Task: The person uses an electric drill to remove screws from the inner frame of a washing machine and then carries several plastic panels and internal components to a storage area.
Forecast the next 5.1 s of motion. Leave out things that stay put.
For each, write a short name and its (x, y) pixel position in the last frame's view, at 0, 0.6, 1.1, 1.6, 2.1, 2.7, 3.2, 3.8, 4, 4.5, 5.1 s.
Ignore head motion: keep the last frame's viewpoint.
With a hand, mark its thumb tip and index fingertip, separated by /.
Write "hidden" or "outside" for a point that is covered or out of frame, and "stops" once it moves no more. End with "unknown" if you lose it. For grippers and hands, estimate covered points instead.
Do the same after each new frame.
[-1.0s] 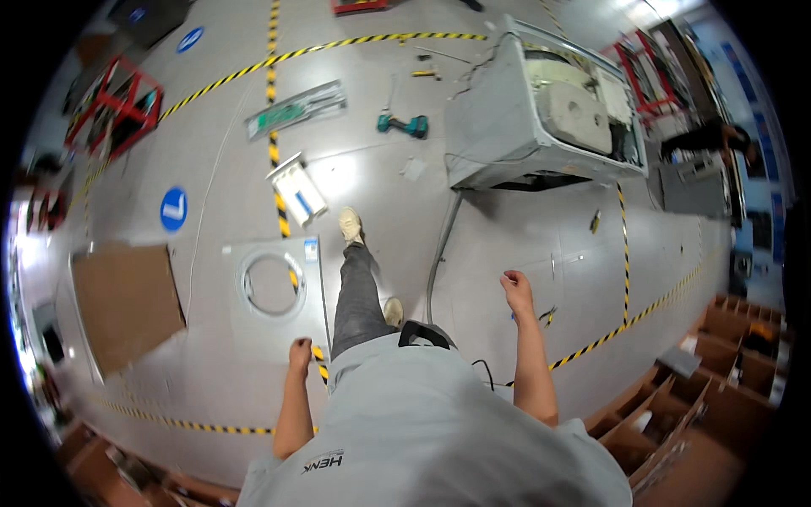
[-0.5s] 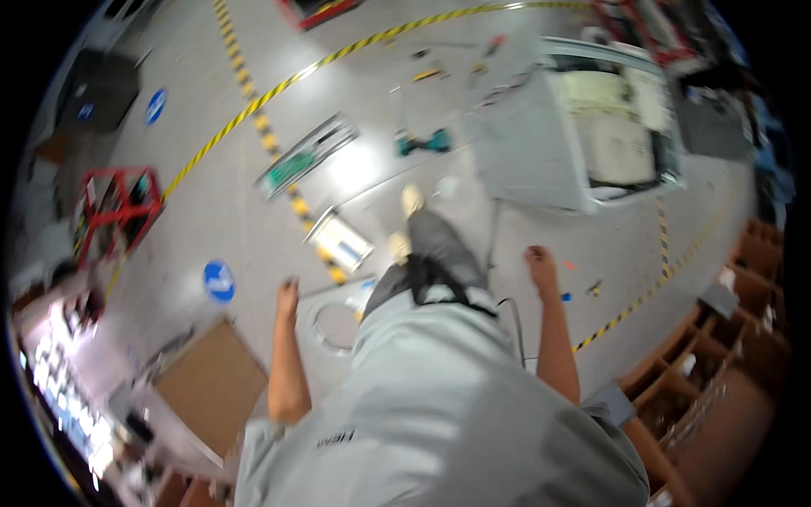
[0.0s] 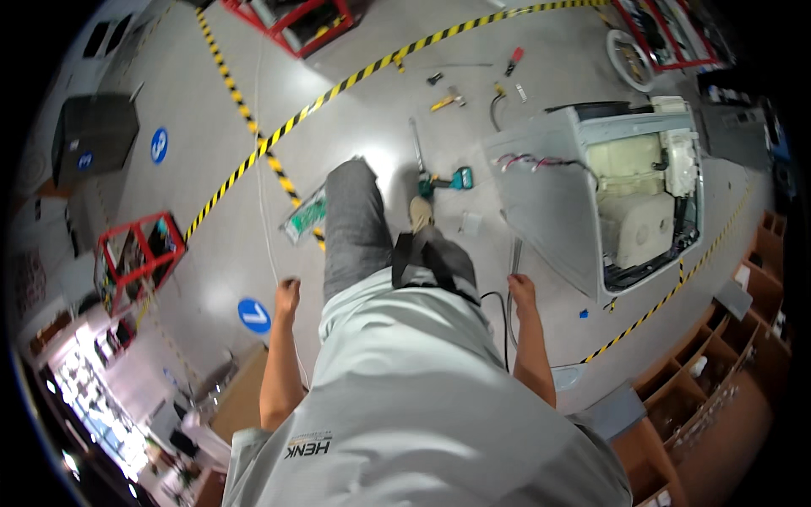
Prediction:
left hand: (297, 280)/(295, 280) (246, 90)/(247, 96) (263, 58)/(264, 63) (292, 23)/(295, 27) (303, 26)/(302, 31) (327, 23)/(324, 28) (362, 4)/(363, 7) (373, 36)/(390, 37) (350, 32)/(355, 32) (329, 42)/(336, 43) (316, 88)/(322, 85)
right hand: (508, 276)/(509, 276) (381, 252)/(383, 258) (314, 227)/(316, 234) (314, 187)/(316, 193) (321, 196)/(318, 200) (316, 201)/(317, 203) (262, 141)/(255, 146) (229, 144)/(232, 147) (222, 154)/(225, 152) (200, 175)/(203, 174) (195, 208)/(198, 208)

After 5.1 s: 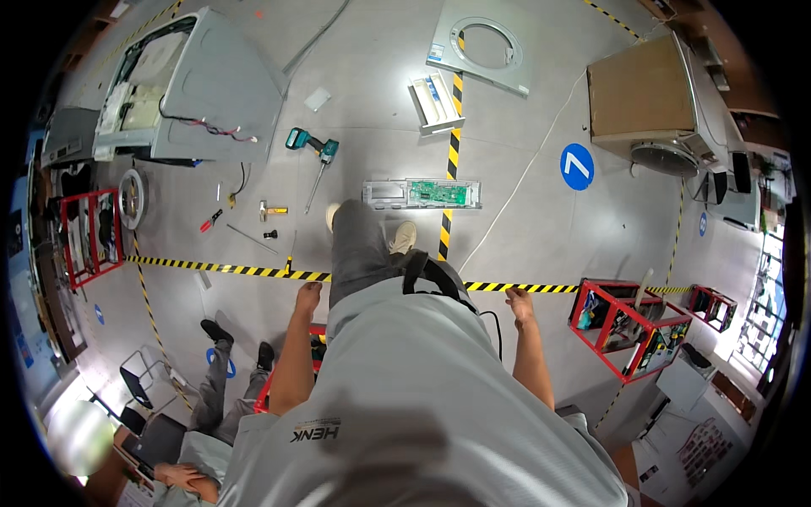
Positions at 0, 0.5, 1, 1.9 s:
left hand: (320, 283)/(319, 283) (318, 228)/(318, 234) (299, 97)/(300, 105) (473, 156)/(465, 163)
right hand: (506, 289)/(507, 289) (523, 269)/(522, 272) (539, 198)/(540, 205) (617, 97)/(616, 100)

